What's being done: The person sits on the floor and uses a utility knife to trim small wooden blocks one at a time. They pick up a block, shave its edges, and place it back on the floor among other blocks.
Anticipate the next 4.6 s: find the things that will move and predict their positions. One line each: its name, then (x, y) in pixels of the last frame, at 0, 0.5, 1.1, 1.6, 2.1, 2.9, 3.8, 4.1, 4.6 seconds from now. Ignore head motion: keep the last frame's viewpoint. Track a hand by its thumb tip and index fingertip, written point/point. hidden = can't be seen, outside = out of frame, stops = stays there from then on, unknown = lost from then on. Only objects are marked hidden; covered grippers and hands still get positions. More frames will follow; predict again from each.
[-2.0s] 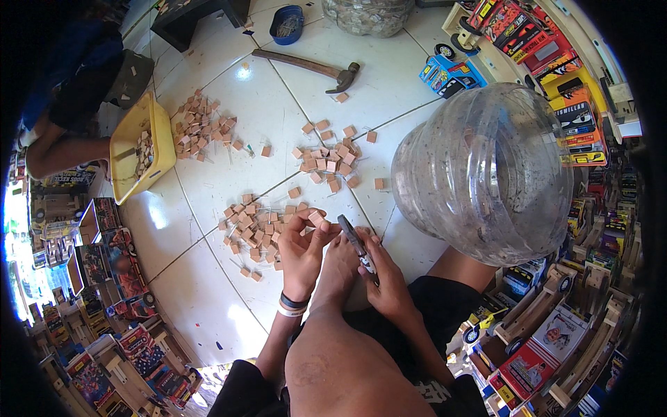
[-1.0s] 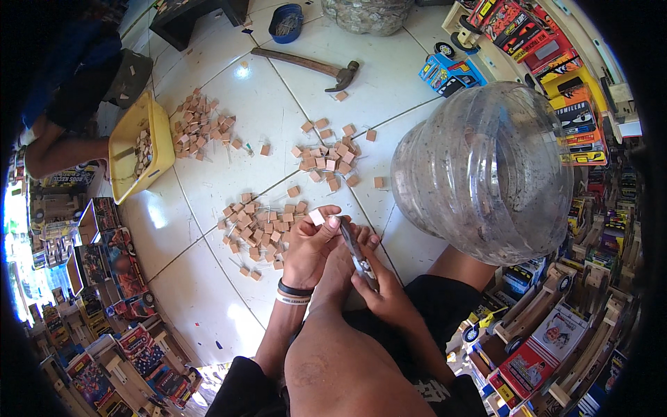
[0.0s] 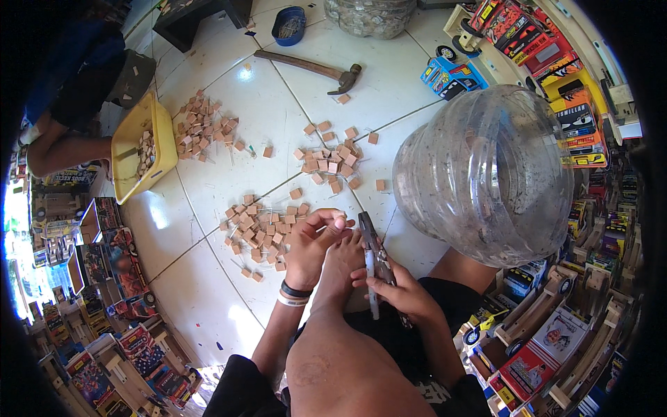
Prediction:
metal cutting pliers: (374, 256) (370, 256) (369, 252) (378, 242) (382, 235) (364, 236) (364, 238) (363, 238) (350, 233)
small wooden block with nail: (339, 217) (345, 222) (347, 222) (348, 222) (346, 192) stops
left hand: (339, 221)/(341, 216) (347, 226)/(346, 218) (349, 228)/(349, 219) (348, 228)/(349, 218) (294, 196)/(290, 184) (333, 209)/(335, 202) (332, 210)/(335, 202) (334, 213)/(336, 201) (324, 211)/(323, 203)
right hand: (368, 278)/(366, 248) (364, 280)/(356, 262) (358, 277)/(351, 270) (373, 258)/(380, 245) (376, 252)/(380, 235) (360, 255)/(364, 235) (359, 258)/(366, 235) (356, 258)/(361, 238) (360, 260)/(363, 232)

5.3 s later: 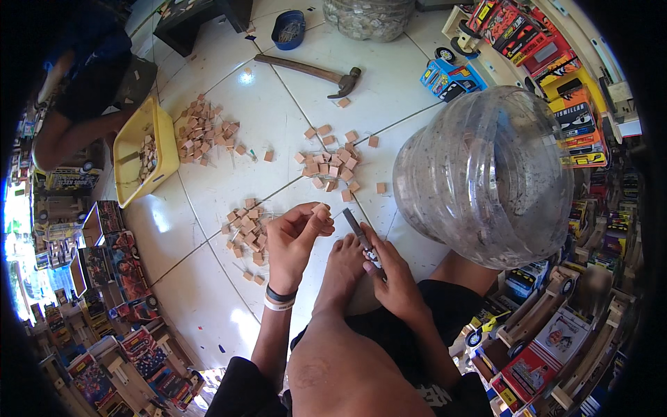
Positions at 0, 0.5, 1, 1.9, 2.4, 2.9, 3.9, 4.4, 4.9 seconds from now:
metal cutting pliers: (365, 244) (361, 247) (362, 248) (359, 253) (359, 255) (360, 262) (369, 260) (369, 254) (393, 234)
small wooden block with nail: (321, 211) (319, 213) (322, 215) (316, 219) (315, 218) (327, 215) (344, 222) (341, 228) hidden
left hand: (322, 211)/(325, 209) (319, 210)/(325, 208) (336, 220)/(330, 209) (332, 225)/(327, 204) (333, 222)/(330, 202) (338, 219)/(345, 208) (346, 229)/(346, 220) (344, 235)/(344, 227) (302, 218)/(298, 208)
right hand: (367, 264)/(368, 224) (362, 266)/(364, 231) (363, 268)/(368, 230) (361, 269)/(365, 233) (357, 272)/(364, 235) (356, 292)/(354, 287) (364, 286)/(357, 263) (354, 278)/(356, 283) (381, 251)/(380, 241)

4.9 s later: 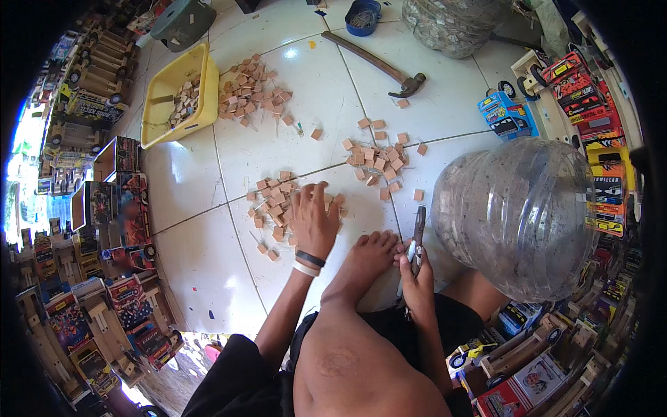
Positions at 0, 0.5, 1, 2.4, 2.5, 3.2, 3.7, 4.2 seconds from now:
metal cutting pliers: (417, 242) (389, 244) (385, 249) (374, 237) (374, 237) (385, 240) stops
small wooden block with nail: hidden (329, 206) (358, 217) (363, 202) (363, 202) (354, 199) stops
left hand: (334, 204)/(332, 193) (328, 210)/(334, 199) (360, 219)/(362, 211) (363, 202)/(363, 196) (363, 203)/(363, 196) (354, 196)/(356, 196) (351, 198)/(353, 199) (354, 202)/(357, 197)
right hand: (402, 256)/(403, 245) (380, 262)/(386, 246) (380, 269)/(388, 251) (368, 264)/(384, 234) (367, 264)/(384, 235) (382, 262)/(387, 235) (379, 262)/(387, 237) (377, 263)/(385, 239)

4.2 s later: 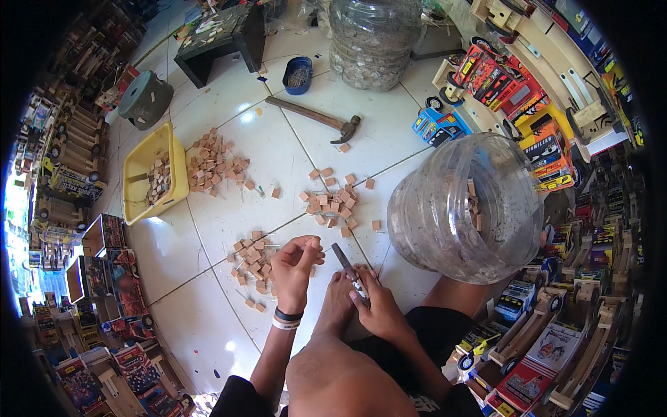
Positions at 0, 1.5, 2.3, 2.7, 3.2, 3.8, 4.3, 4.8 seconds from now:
metal cutting pliers: (352, 274) (364, 285) (369, 285) (388, 274) (381, 275) (360, 283) stops
small wooden block with nail: (313, 243) (337, 253) (347, 257) (350, 225) hidden hidden hidden hidden
small wooden block with nail: hidden hidden hidden hidden hidden (316, 264) (334, 261) (339, 255)
left hand: (317, 244)/(319, 239) (339, 257)/(341, 252) (348, 261)/(350, 255) (345, 247)/(344, 232) (289, 274)/(289, 266) (319, 266)/(318, 261) (337, 262)/(338, 256) (341, 256)/(341, 247)
right hand: (352, 293)/(354, 270) (359, 305)/(349, 288) (356, 300)/(361, 307) (382, 289)/(388, 276) (377, 289)/(379, 275) (364, 303)/(367, 278) (362, 302)/(367, 276) (356, 307)/(357, 285)

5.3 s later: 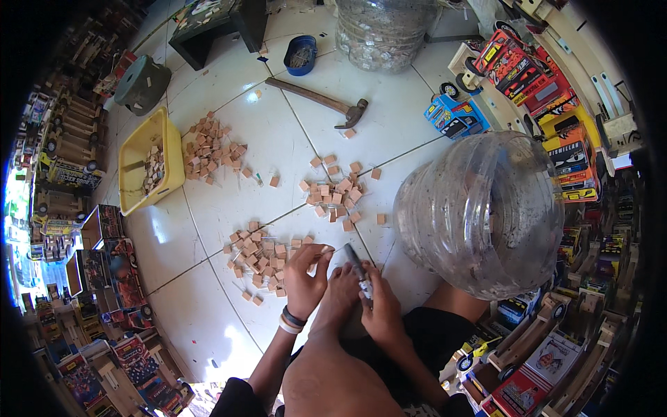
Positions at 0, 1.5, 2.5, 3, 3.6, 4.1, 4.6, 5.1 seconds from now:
metal cutting pliers: (361, 273) (356, 298) (364, 292) (363, 291) (386, 271) (376, 271) (358, 274) (359, 273)
small wooden block with nail: (326, 251) (319, 254) (339, 261) (339, 262) (334, 215) hidden hidden hidden
small wooden block with nail: hidden hidden hidden hidden hidden (306, 233) (330, 243) (331, 244)
left hand: (328, 254)/(328, 250) (331, 258)/(339, 243) (341, 264)/(343, 257) (342, 266)/(343, 258) (334, 246)/(336, 233) (309, 238)/(305, 228) (327, 246)/(329, 238) (330, 248)/(330, 239)
right hand: (363, 293)/(369, 264) (357, 325)/(340, 305) (360, 313)/(352, 298) (352, 312)/(351, 310) (377, 287)/(389, 264) (369, 290)/(376, 264) (350, 294)/(358, 264) (351, 292)/(360, 262)

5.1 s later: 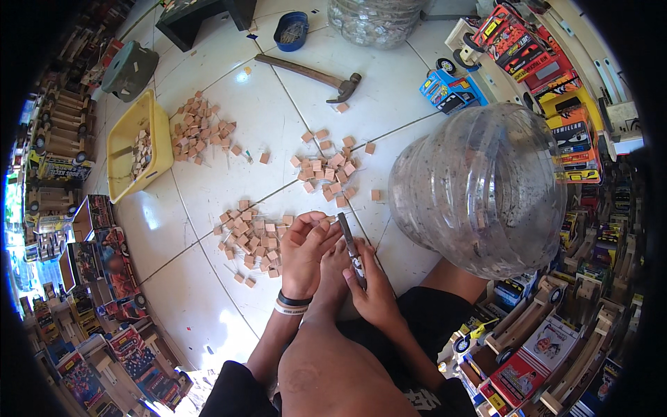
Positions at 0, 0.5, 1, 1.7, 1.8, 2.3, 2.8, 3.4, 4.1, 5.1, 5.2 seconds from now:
metal cutting pliers: (353, 251) (352, 251) (352, 252) (349, 255) (344, 263) (348, 250) (352, 258) (351, 265) (362, 273) (370, 248) (373, 244)
small wooden block with nail: (324, 221) (321, 222) (323, 223) (320, 225) (318, 227) (302, 223) (307, 227) (309, 229) (329, 235) (338, 227) (339, 227)
left hand: (323, 225)/(323, 216) (319, 225)/(320, 217) (319, 226)/(323, 214) (321, 226)/(322, 214) (321, 226)/(320, 216) (303, 226)/(305, 221) (308, 228)/(312, 226) (329, 232)/(334, 221) (330, 234)/(334, 232) (338, 232)/(339, 226) (339, 232)/(338, 226)
right hand: (346, 271)/(355, 240) (345, 271)/(354, 240) (344, 272)/(353, 240) (339, 280)/(339, 249) (338, 282)/(337, 252) (349, 271)/(353, 236) (352, 278)/(352, 243) (346, 289)/(345, 257) (356, 290)/(350, 275) (359, 264)/(363, 257) (365, 261)/(369, 252)

